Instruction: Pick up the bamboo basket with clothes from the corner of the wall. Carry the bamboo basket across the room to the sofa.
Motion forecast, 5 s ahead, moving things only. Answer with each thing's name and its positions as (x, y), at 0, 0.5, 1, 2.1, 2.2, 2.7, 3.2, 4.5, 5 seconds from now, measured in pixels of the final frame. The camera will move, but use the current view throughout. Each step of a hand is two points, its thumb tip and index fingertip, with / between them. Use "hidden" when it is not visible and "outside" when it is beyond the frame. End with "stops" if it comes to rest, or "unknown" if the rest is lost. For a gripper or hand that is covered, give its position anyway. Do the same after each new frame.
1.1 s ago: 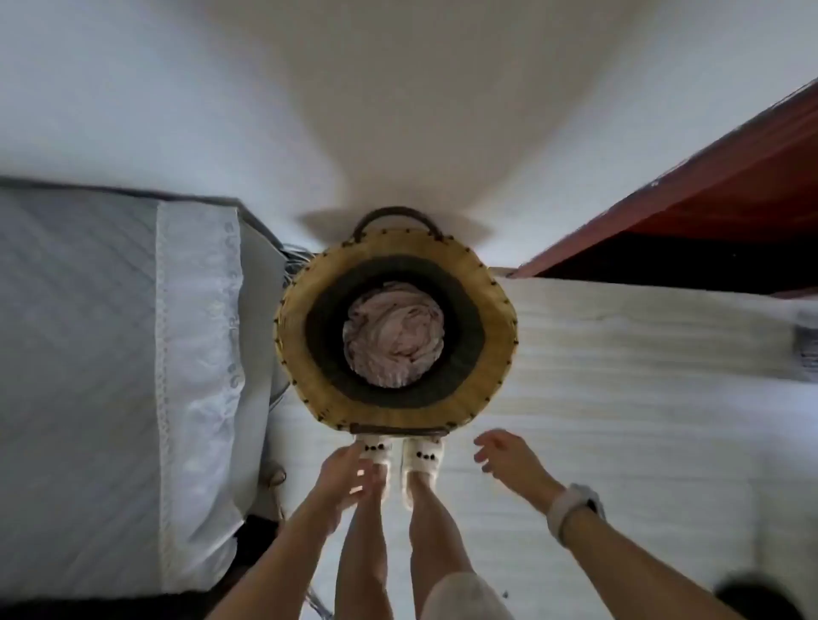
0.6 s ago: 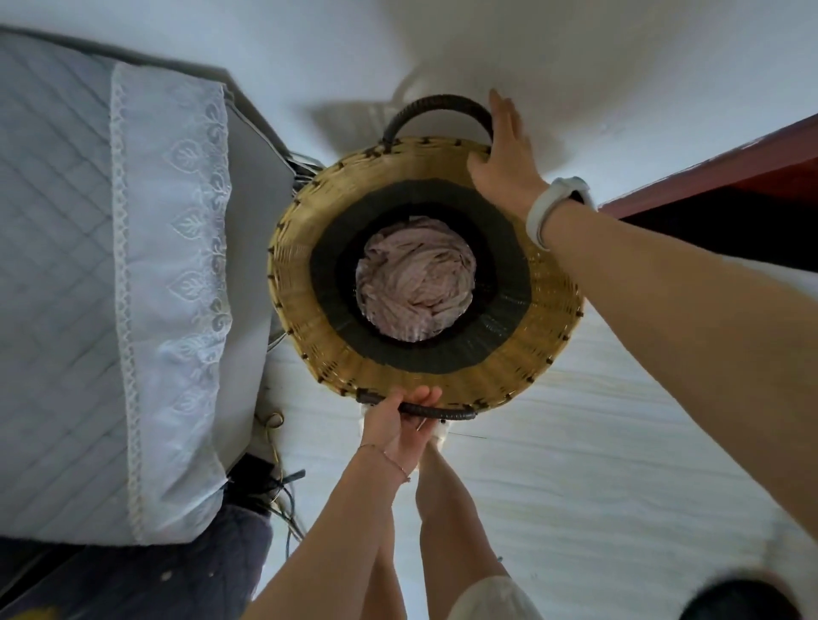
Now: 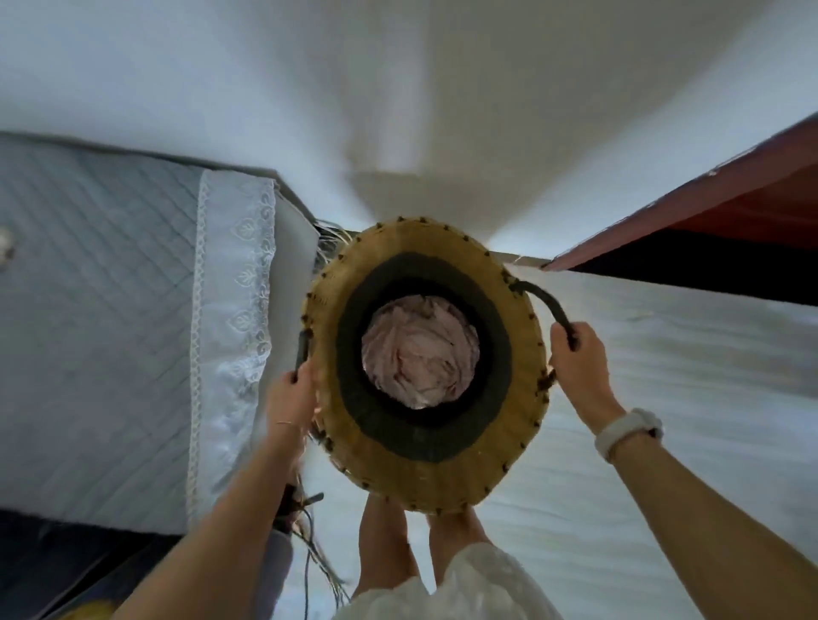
woven bamboo basket with pink clothes: (424, 364) (557, 494) outside outside outside hidden hidden hidden hidden
left hand: (311, 360)/(322, 378) (434, 353)/(426, 375) outside outside outside unknown
right hand: (556, 324)/(551, 334) (729, 562)/(688, 579) outside outside unknown

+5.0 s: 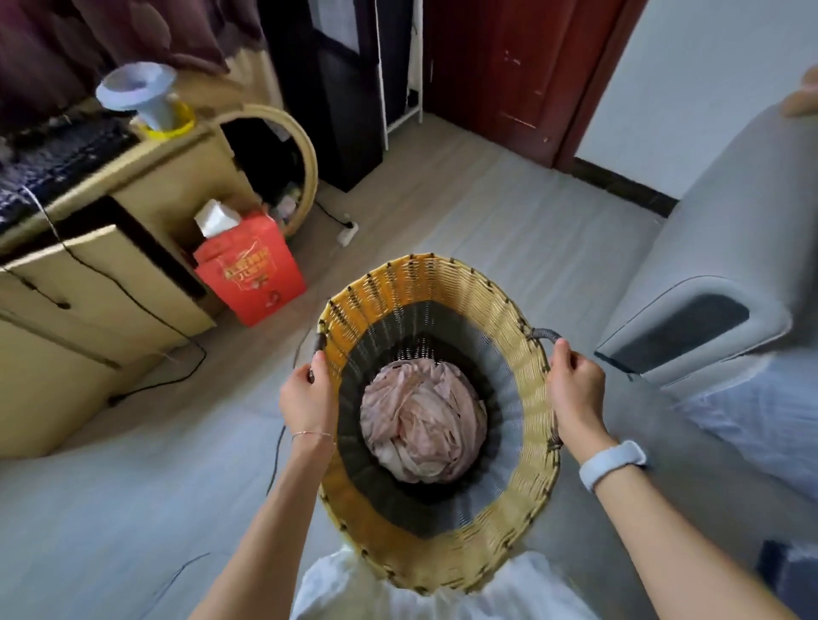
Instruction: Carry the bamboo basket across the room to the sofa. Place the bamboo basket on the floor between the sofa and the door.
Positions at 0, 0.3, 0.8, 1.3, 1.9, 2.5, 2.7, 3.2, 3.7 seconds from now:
woven bamboo basket with pink clothes: (435, 422) (478, 287) (574, 151) (635, 69) (687, 54) (654, 116) (653, 114) (640, 138) (636, 136)
left hand: (319, 345)/(326, 382) (390, 220)/(395, 245) (505, 97)/(509, 116) (582, 35)/(582, 52) (644, 27)/(644, 38) (621, 96)/(612, 106) (630, 92)/(620, 87) (615, 111)/(609, 117) (627, 117)/(627, 107)
right hand: (563, 334)/(553, 372) (598, 252)/(583, 280) (670, 124)/(652, 144) (723, 50)/(708, 58) (760, 51)/(749, 54) (705, 122)/(700, 130) (701, 119)/(711, 119) (686, 126)/(684, 125) (674, 147)/(689, 151)

